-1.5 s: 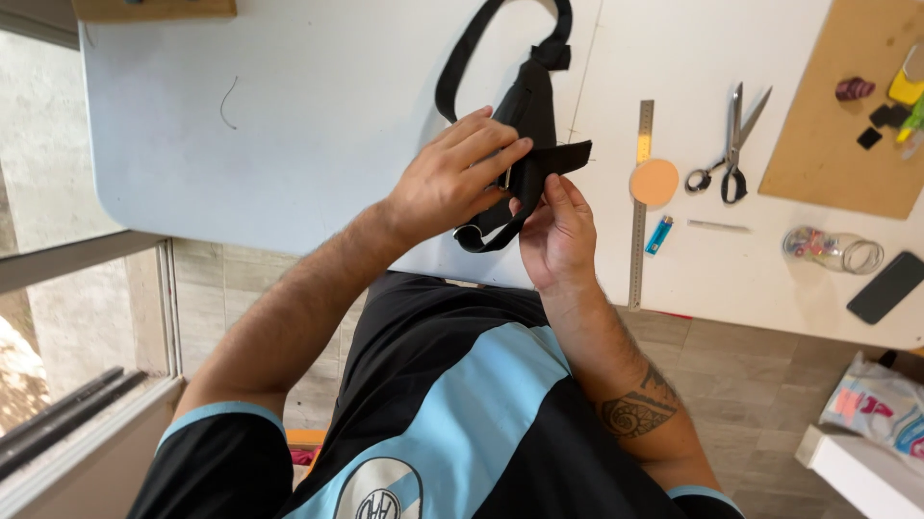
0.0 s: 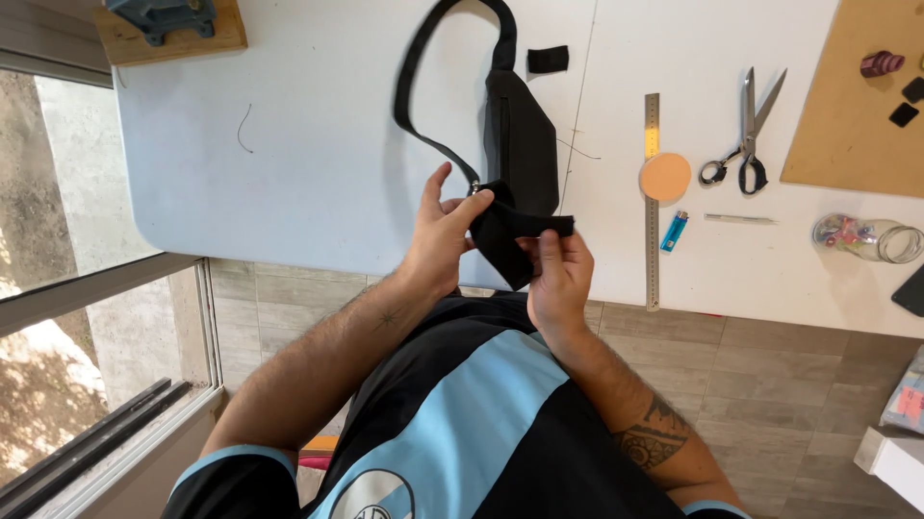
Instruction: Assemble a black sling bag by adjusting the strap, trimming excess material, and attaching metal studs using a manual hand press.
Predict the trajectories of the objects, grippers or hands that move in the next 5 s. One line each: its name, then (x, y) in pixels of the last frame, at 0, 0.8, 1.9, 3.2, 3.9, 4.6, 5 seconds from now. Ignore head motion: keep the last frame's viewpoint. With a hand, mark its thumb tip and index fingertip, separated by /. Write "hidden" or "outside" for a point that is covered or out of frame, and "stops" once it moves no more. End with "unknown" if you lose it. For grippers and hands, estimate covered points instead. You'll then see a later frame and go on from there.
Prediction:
black sling bag: (520, 147) (535, 130) (520, 117) (534, 123) (538, 123) (546, 120) (533, 120)
left hand: (488, 192)/(446, 172) (468, 194)/(468, 153) (482, 199)/(460, 159) (447, 203)/(432, 133) (450, 199)/(441, 130) (445, 184)/(436, 123) (513, 264)/(517, 224)
right hand: (550, 230)/(540, 227) (519, 233)/(532, 211) (521, 229)/(528, 227) (505, 255)/(512, 251) (506, 248)/(512, 237) (500, 215)/(500, 211) (508, 197)/(519, 198)

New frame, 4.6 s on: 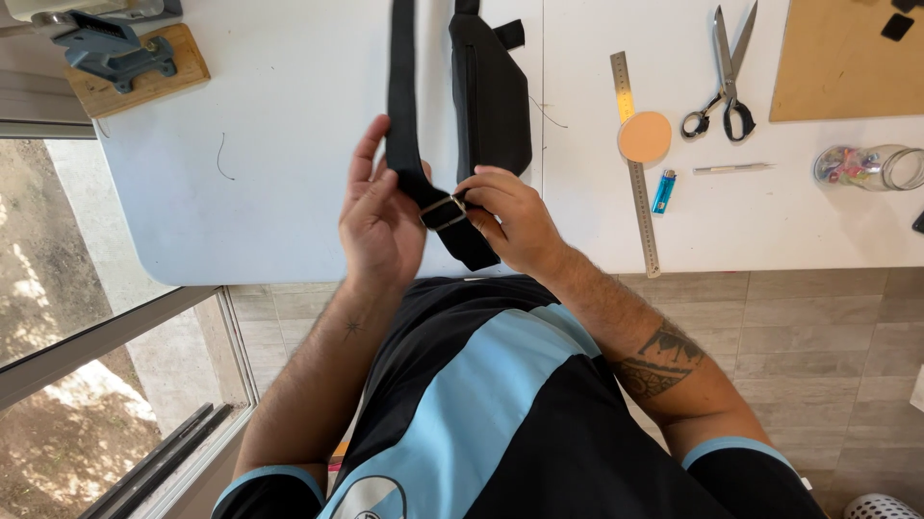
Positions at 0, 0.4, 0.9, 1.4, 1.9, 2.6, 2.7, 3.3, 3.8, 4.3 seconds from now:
black sling bag: (491, 104) (484, 103) (469, 101) (471, 102) (449, 96) (444, 65) (438, 40) (410, 31) (414, 35) (427, 38)
left hand: (398, 184)/(380, 125) (480, 253)/(474, 213) (444, 208)/(428, 165) (406, 207)/(404, 196) (337, 214)/(332, 207) (300, 194)/(299, 191) (301, 192)/(302, 189) (296, 184)/(294, 181) (291, 184)/(288, 178) (306, 185)/(299, 180)
right hand: (464, 206)/(464, 202) (468, 187)/(480, 186) (448, 198)/(448, 191) (413, 211)/(405, 173) (399, 217)/(396, 198) (371, 172)/(370, 172) (366, 150)/(366, 157) (296, 164)/(294, 159) (136, 48)/(148, 49) (150, 45)/(143, 51)

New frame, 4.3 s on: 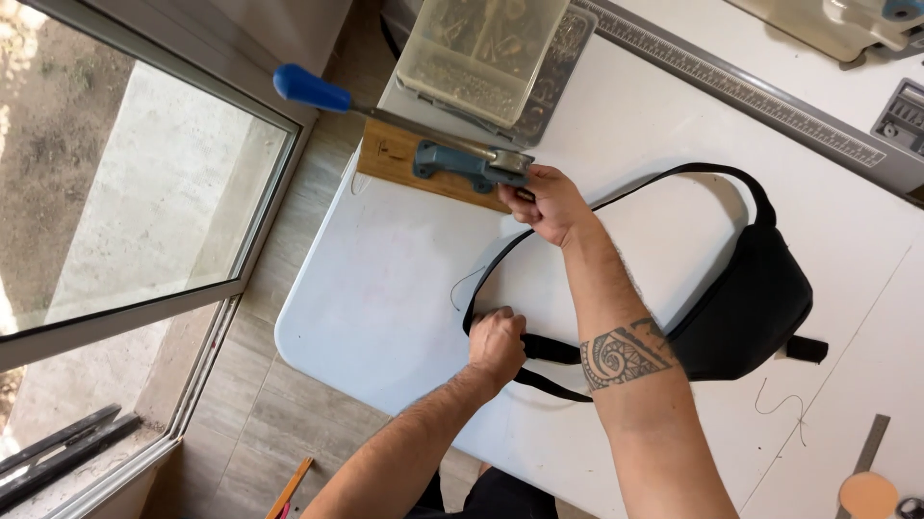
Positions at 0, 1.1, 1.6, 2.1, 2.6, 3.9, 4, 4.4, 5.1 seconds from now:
black sling bag: (748, 308) (739, 312) (746, 308) (725, 322) stops
translucent organizer box of studs: (479, 52) (479, 52) (479, 52) (479, 52) (479, 52) outside (567, 15) (897, 430) (658, 457)
small dark metal press die: hidden hidden hidden (527, 203) (529, 196) (533, 232) (533, 232) (533, 232) hidden
left hand: (519, 341)/(518, 336) (520, 344)/(517, 338) (533, 344)/(529, 321) (498, 209)/(505, 192) (460, 282)/(468, 267) (440, 40)/outside (435, 22)/outside (400, 296)/(410, 286) (614, 475)/(608, 441)
right hand: (513, 172)/(506, 176) (525, 177)/(521, 164) (514, 187)/(507, 178) (585, 255)/(583, 249) (543, 219)/(541, 202) (582, 16)/(596, 26) (641, 24)/(658, 32) (908, 499)/outside outside/(694, 513)

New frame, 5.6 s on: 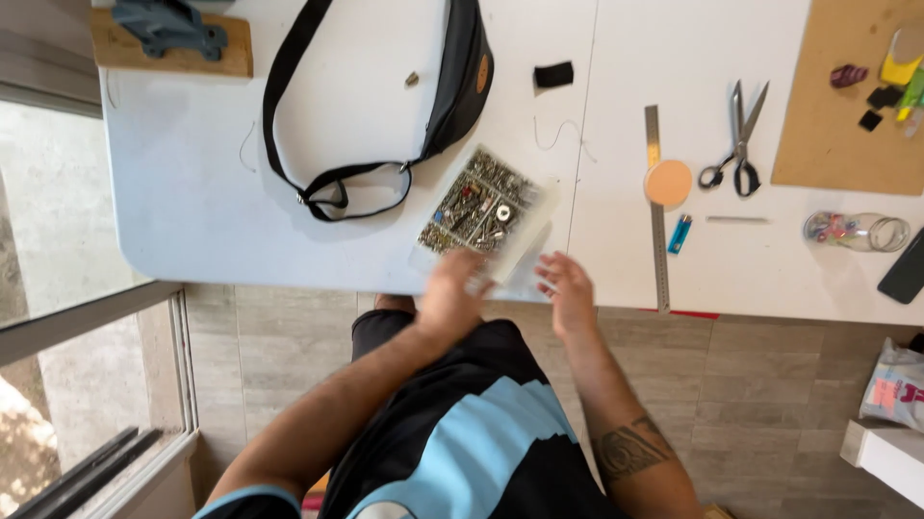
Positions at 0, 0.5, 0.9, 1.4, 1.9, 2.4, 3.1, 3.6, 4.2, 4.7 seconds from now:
small silver punch die: hidden hidden hidden hidden hidden hidden hidden (530, 219) (369, 150) (266, 101)
left hand: (497, 294)/(486, 264) (446, 280)/(448, 262) (428, 300)/(430, 278) (400, 260)/(399, 208) (407, 267)/(419, 226) (446, 237)/(449, 222) (471, 237)/(475, 234) (502, 214)/(499, 224) (238, 80)/(234, 82) (217, 35)/(218, 38)
right hand: (563, 270)/(555, 255) (598, 265)/(602, 265) (521, 247)/(523, 225) (455, 217)/(459, 202) (464, 192)/(466, 194) (495, 234)/(497, 228) (512, 217)/(510, 224) (527, 225)/(524, 220) (364, 152)/(370, 151) (270, 111)/(269, 104)

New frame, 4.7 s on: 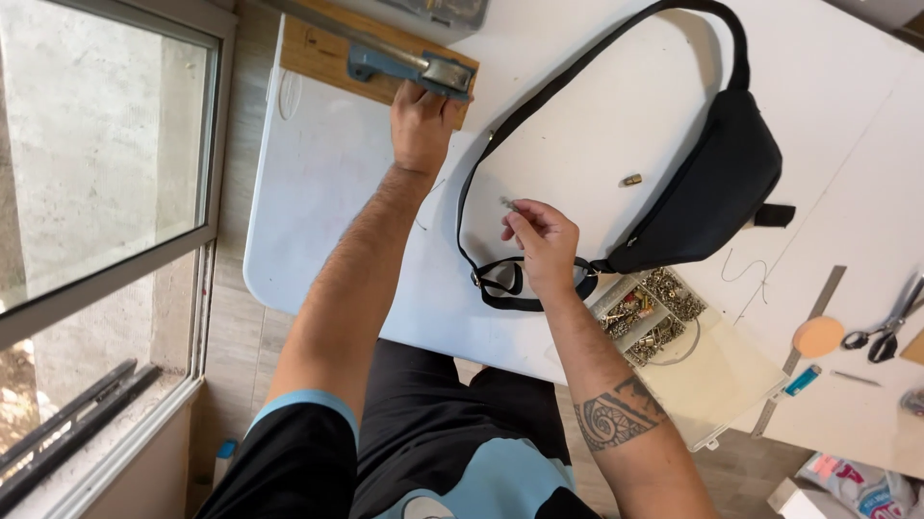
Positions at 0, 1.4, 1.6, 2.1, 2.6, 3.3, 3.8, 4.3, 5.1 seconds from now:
blue-handled hand press on wooden base: (387, 62) (387, 62) (387, 62) (387, 62) (387, 62) (371, 43) (375, 76) (394, 180) (405, 179)
small brass press die: (631, 180) (631, 180) (631, 180) (642, 257) (652, 330) hidden hidden hidden hidden
small dark metal press die: (491, 134) hidden hidden hidden (626, 318) hidden hidden hidden hidden
small silver punch die: (508, 203) hidden hidden hidden hidden (623, 364) (473, 312) (397, 281) hidden
left hand: (457, 93)/(457, 98) (453, 120)/(440, 81) (450, 111)/(436, 60) (485, 145)/(501, 132) (618, 311)/(623, 305) (471, 95)/(390, 66) (383, 143)/(352, 113) (373, 292)/(369, 246) (352, 278)/(372, 268)
right hand: (511, 217)/(510, 207) (469, 80)/(457, 85) (482, 80)/(466, 84) (580, 199)/(589, 194) (650, 328)/(650, 331) (624, 368)/(617, 365) (468, 318)/(463, 317) (403, 283)/(399, 273) (393, 272)/(389, 269)

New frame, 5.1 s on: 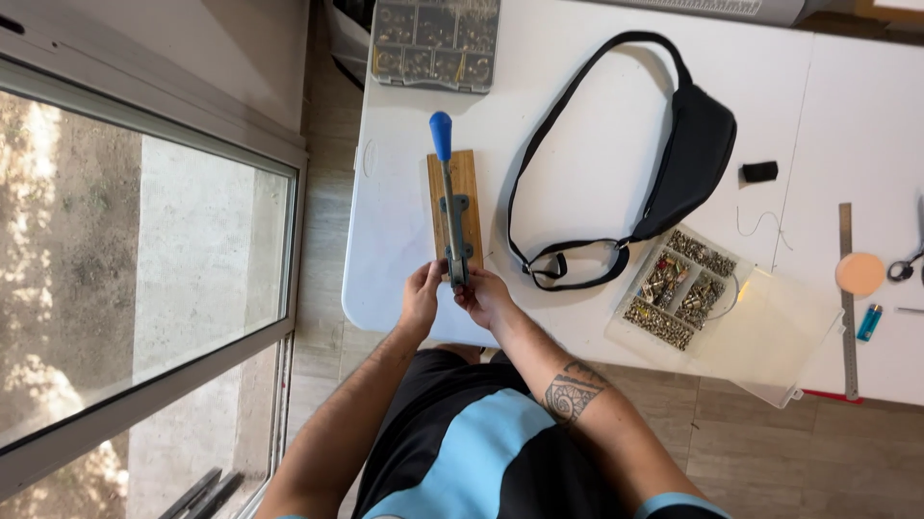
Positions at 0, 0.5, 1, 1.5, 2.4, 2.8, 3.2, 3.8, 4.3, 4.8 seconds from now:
left hand: (436, 260)/(448, 258) (439, 265)/(449, 261) (434, 274)/(446, 272) (434, 277)/(445, 275) (436, 269)/(434, 253) (450, 280)/(451, 254) (473, 273)/(456, 264) stops
right hand: (462, 274)/(459, 270) (460, 273)/(463, 270) (461, 270)/(464, 267) (460, 266)/(463, 264) (462, 271)/(465, 273) (471, 261)/(465, 273) (549, 337)/(550, 343) (566, 343)/(566, 344) (606, 345)/(604, 345) (588, 324)/(586, 325)

